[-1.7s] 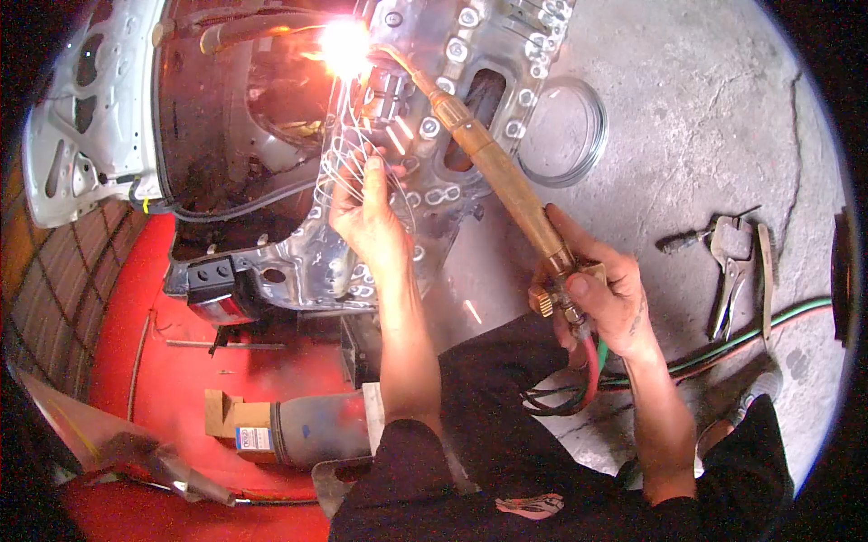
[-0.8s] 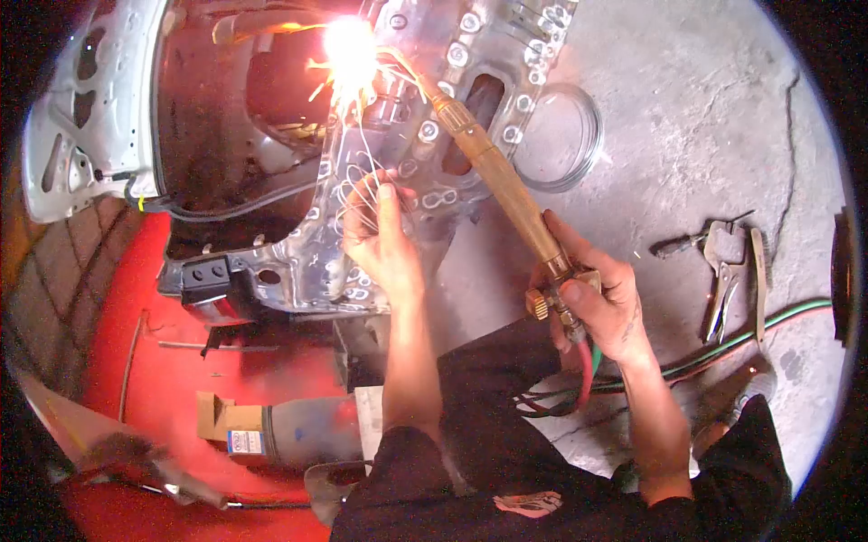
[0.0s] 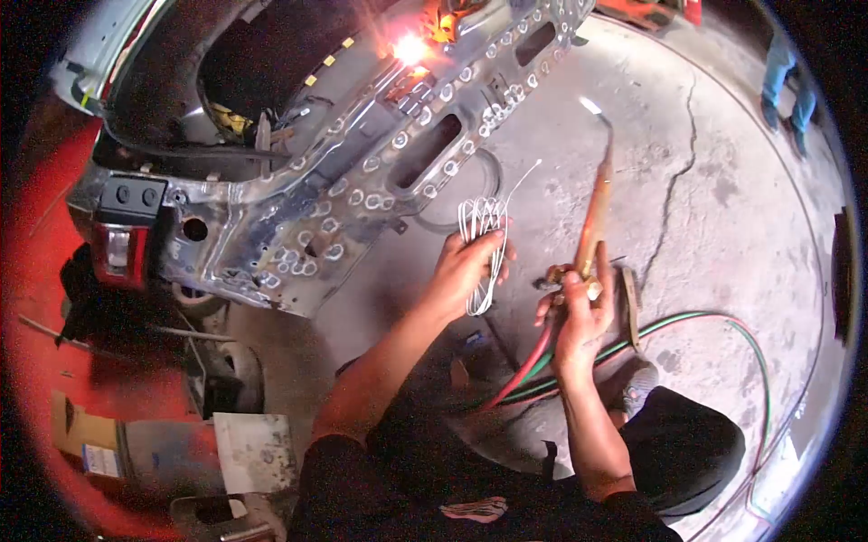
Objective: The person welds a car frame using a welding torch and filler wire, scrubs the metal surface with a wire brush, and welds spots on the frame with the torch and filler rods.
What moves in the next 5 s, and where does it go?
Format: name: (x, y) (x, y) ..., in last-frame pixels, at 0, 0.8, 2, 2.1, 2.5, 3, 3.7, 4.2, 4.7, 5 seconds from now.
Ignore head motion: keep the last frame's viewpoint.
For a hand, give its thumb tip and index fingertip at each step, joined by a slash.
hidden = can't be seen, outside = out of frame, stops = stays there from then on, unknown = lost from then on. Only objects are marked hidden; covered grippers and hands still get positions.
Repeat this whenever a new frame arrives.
brass welding torch with red and green hoses: (593, 224) (540, 257) (594, 232) (597, 226) (585, 233) (602, 243) (616, 232) (661, 248) (697, 249) (697, 252)
bundle of looped filler wire: (483, 244) (513, 257) (512, 271) (509, 261) (467, 273) (467, 291) (419, 296) (418, 296) (270, 235) (243, 175)
left hand: (498, 231)/(506, 228) (538, 252)/(544, 264) (528, 276)/(520, 266) (523, 260)/(521, 252) (477, 264)/(486, 274) (484, 289)/(489, 290) (423, 311)/(416, 289) (382, 311)/(379, 292) (229, 289)/(237, 248) (244, 202)/(244, 177)
right hand: (573, 274)/(600, 247) (524, 329)/(555, 284) (570, 296)/(595, 257) (576, 292)/(598, 254) (600, 298)/(593, 259) (602, 311)/(603, 268) (627, 310)/(620, 256) (658, 332)/(664, 269) (687, 336)/(691, 272) (689, 336)/(689, 270)

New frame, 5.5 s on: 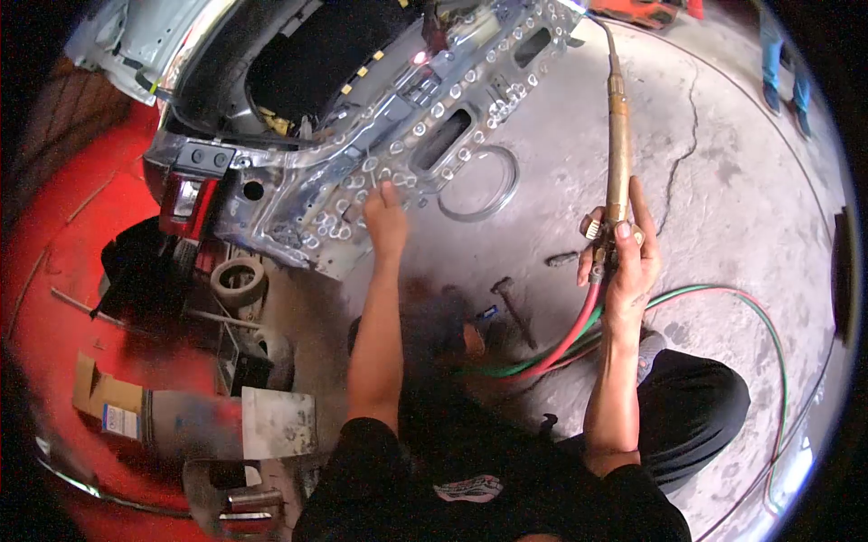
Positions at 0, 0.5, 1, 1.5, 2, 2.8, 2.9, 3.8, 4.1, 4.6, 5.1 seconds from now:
brass welding torch with red and green hoses: (618, 156) (617, 161) (620, 159) (620, 162) (609, 218) (704, 308) (703, 304) hidden hidden (649, 136) (680, 95)
bundle of looped filler wire: (376, 190) (380, 178) (372, 199) (488, 280) (565, 272) stops
left hand: (387, 183)/(390, 192) (396, 176)/(388, 170) (396, 200)/(400, 189) (472, 259)/(482, 248) (527, 241)/(541, 239) (540, 231)/(533, 211) (500, 216)/(499, 203) unknown
right hand: (622, 219)/(629, 182) (623, 227)/(626, 187) (623, 225)/(626, 185) (601, 245)/(630, 191) (588, 296)/(626, 240) (693, 277)/(723, 245) (695, 276)/(723, 242) unknown

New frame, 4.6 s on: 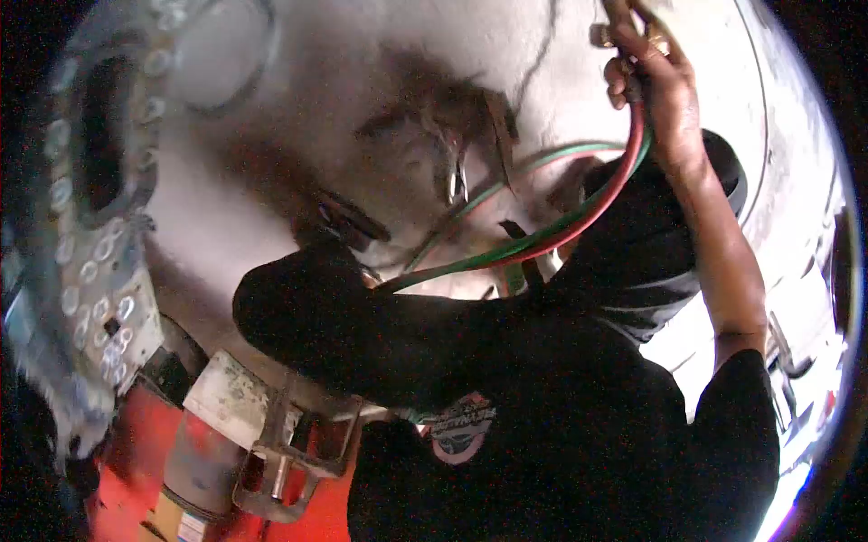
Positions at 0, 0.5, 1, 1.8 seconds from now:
brass welding torch with red and green hoses: (620, 19) (833, 313) (805, 197) (756, 64)
left hand: (376, 339)/(379, 348) (283, 377)/(295, 383) unknown
right hand: (639, 47)/(638, 9) (725, 423)/(791, 281) (746, 313)/(767, 173) (763, 172)/(755, 85)

